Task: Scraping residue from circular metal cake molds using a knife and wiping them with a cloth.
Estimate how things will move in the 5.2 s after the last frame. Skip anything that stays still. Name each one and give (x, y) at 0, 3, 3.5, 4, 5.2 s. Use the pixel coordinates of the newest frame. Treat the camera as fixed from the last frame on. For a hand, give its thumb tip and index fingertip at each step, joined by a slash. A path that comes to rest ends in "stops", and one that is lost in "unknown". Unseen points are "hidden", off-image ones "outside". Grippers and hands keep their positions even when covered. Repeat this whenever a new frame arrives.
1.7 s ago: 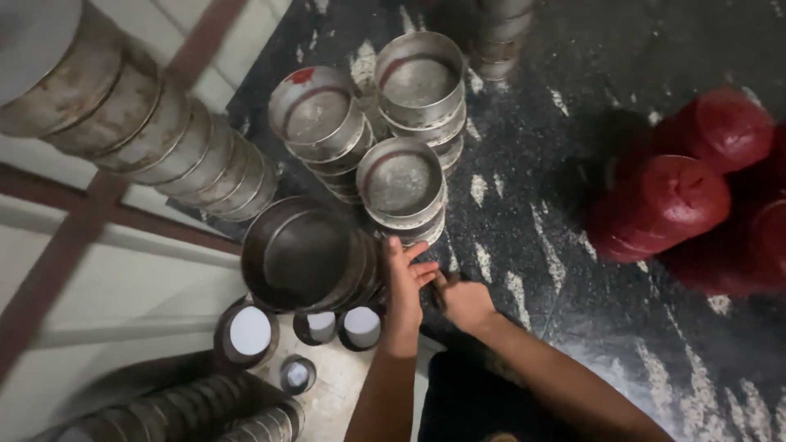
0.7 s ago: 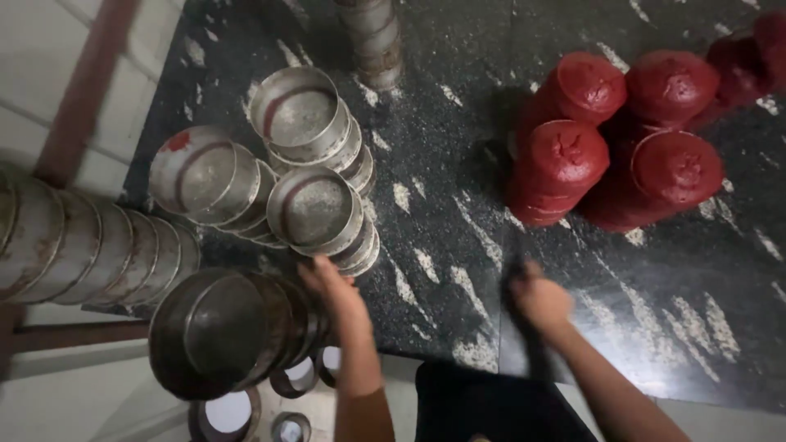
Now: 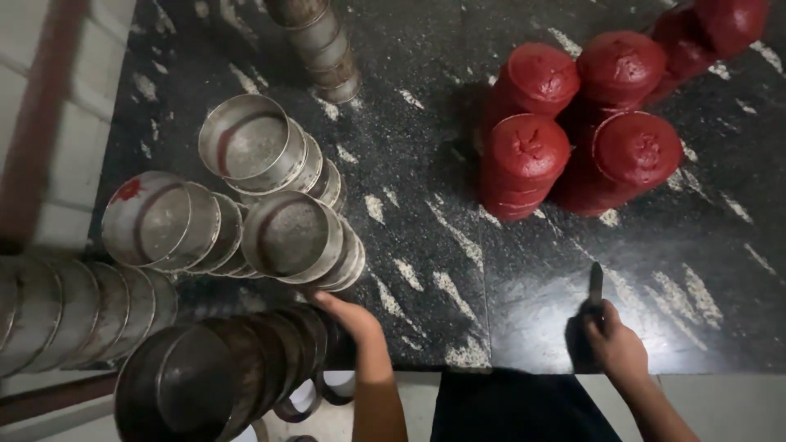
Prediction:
black-handled knife: (594, 298) outside outside outside outside
stack of dark cake molds: (215, 374) hidden (775, 246) stops
right hand: (587, 318)/(602, 301) outside outside outside outside

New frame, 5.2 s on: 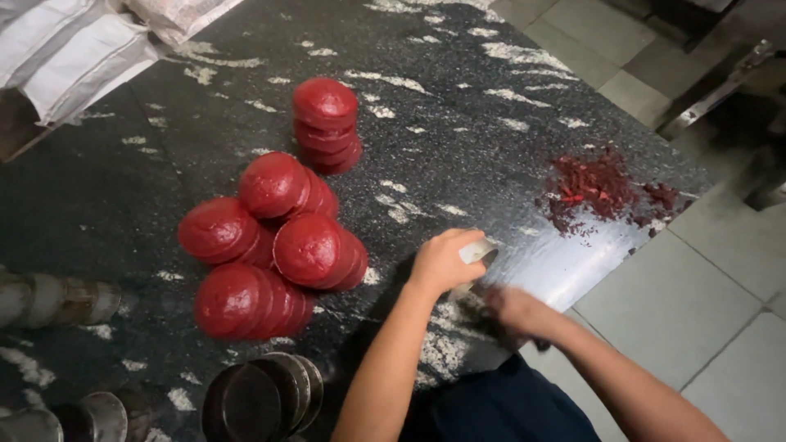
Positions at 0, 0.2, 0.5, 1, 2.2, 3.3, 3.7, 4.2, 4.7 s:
black-handled knife: (501, 313) (485, 310) (499, 293) (491, 300) (487, 290) (465, 279) (467, 302) (481, 305) (451, 311)
small silver cake mold: (474, 260) (476, 263) (472, 263) (465, 267) (462, 261) (439, 278) (451, 270) stops
left hand: (479, 265)/(481, 234) (483, 268)/(485, 237) (481, 266)/(483, 236) (469, 260)/(468, 231) (460, 268)/(461, 236) (448, 276)/(433, 250) (455, 267)/(449, 247) stops
right hand: (490, 311)/(489, 312) (486, 313)/(488, 310) (483, 310)/(496, 309) (473, 293)/(472, 302) (459, 285)/(469, 303) (461, 289)/(466, 290) (458, 300)/(460, 312) (457, 304)/(461, 314) (454, 303)/(466, 310)

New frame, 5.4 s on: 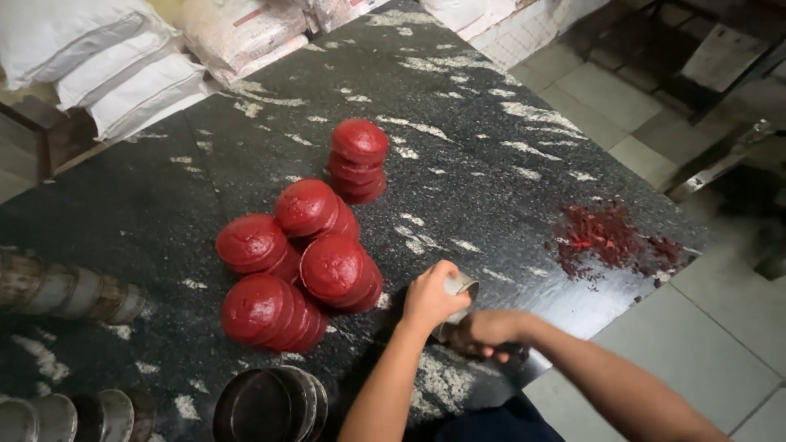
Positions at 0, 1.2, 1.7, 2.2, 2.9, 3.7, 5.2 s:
black-handled knife: (473, 338) (468, 340) (473, 329) (481, 317) (477, 319) (473, 321) (447, 339)
left hand: (466, 293)/(454, 274) (471, 294)/(460, 265) (469, 289)/(458, 265) (467, 291)/(456, 266) (458, 301)/(445, 279) (459, 294)/(450, 271) (454, 307)/(444, 282)
right hand: (462, 336)/(471, 347) (481, 338)/(487, 342) (479, 331)/(486, 326) (474, 331)/(484, 330) (471, 327)/(479, 322) (471, 335)/(474, 335) (447, 332)/(457, 347)

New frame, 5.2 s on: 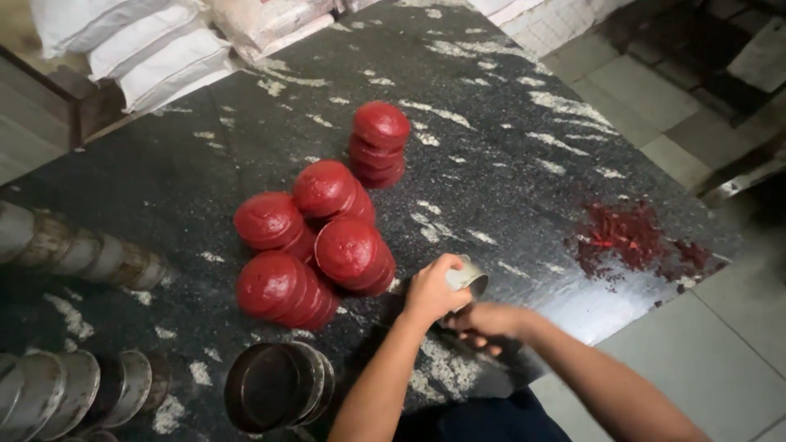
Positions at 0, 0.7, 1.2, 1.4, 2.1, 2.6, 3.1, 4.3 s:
black-handled knife: (457, 322) (457, 319) (458, 322) (479, 303) (466, 323) (488, 299) (471, 316) (488, 290)
small silver cake mold: (464, 284) (465, 281) (461, 278) (455, 289) (465, 278) (466, 271) (464, 271) (472, 268)
left hand: (467, 290)/(458, 265) (467, 288)/(458, 263) (462, 285)/(451, 252) (458, 290)/(446, 268) (470, 275)/(460, 255) (468, 280)/(459, 255) (464, 277)/(456, 252) (479, 264)/(470, 243)
right hand: (457, 315)/(466, 330) (468, 322)/(469, 334) (463, 316)/(475, 329) (469, 315)/(480, 318) (467, 323)/(469, 326) (461, 302)/(470, 314) (460, 311)/(472, 322) (477, 307)/(484, 306)

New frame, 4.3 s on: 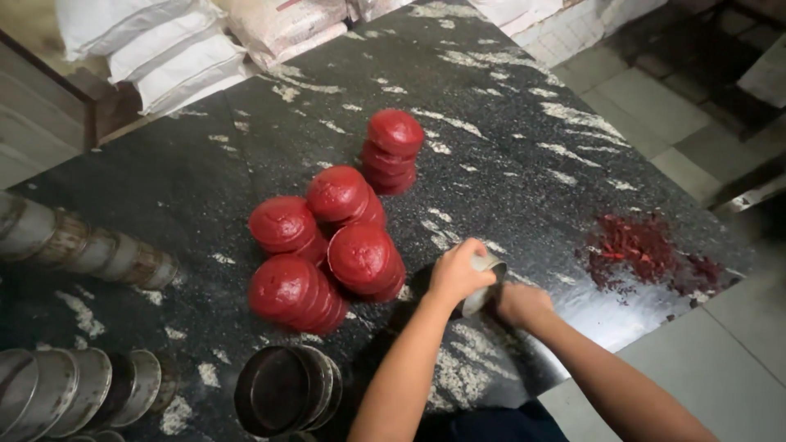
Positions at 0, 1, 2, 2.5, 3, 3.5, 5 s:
black-handled knife: (496, 300) (482, 316) (470, 342) (480, 313) (464, 336) (484, 310) (467, 334)
small silver cake mold: (483, 277) (480, 282) (462, 306) (457, 302) (467, 292) stops
left hand: (490, 273)/(481, 252) (477, 291)/(474, 258) (464, 300)/(457, 278) (461, 307)/(450, 279) (465, 306)/(456, 275) (469, 300)/(461, 274) (470, 297)/(464, 277)
right hand: (485, 316)/(491, 315) (484, 324)/(490, 331) (466, 338)/(476, 337) (473, 326)/(486, 325) (468, 336)/(478, 344) (474, 326)/(482, 328) (473, 336)/(482, 342)

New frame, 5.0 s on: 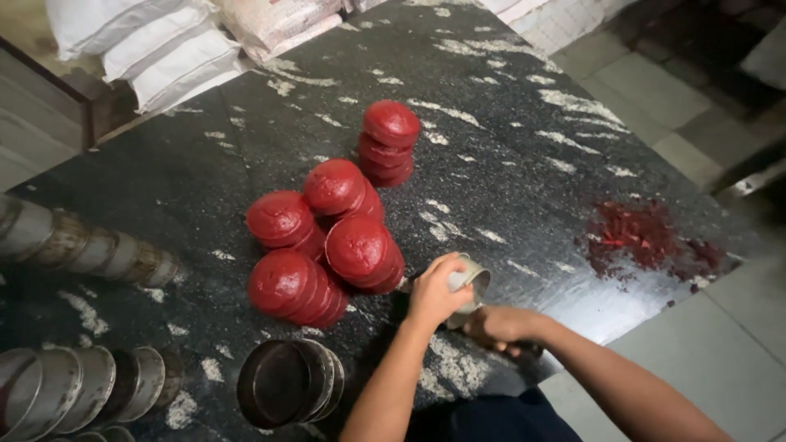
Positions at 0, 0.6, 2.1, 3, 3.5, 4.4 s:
black-handled knife: (469, 324) (461, 330) (456, 326) (516, 373) (487, 332) (541, 305)
small silver cake mold: (465, 285) (461, 287) (458, 286) (442, 279) (482, 270) (462, 287)
left hand: (469, 288)/(462, 268) (462, 288)/(454, 269) (460, 290)/(446, 270) (436, 268)/(419, 259) (483, 291)/(469, 266) (454, 318)/(452, 280)
right hand: (476, 327)/(485, 332) (465, 326)/(469, 329) (470, 332)/(483, 340) (526, 371)/(489, 345) (496, 343)/(485, 313) (537, 321)/(546, 310)

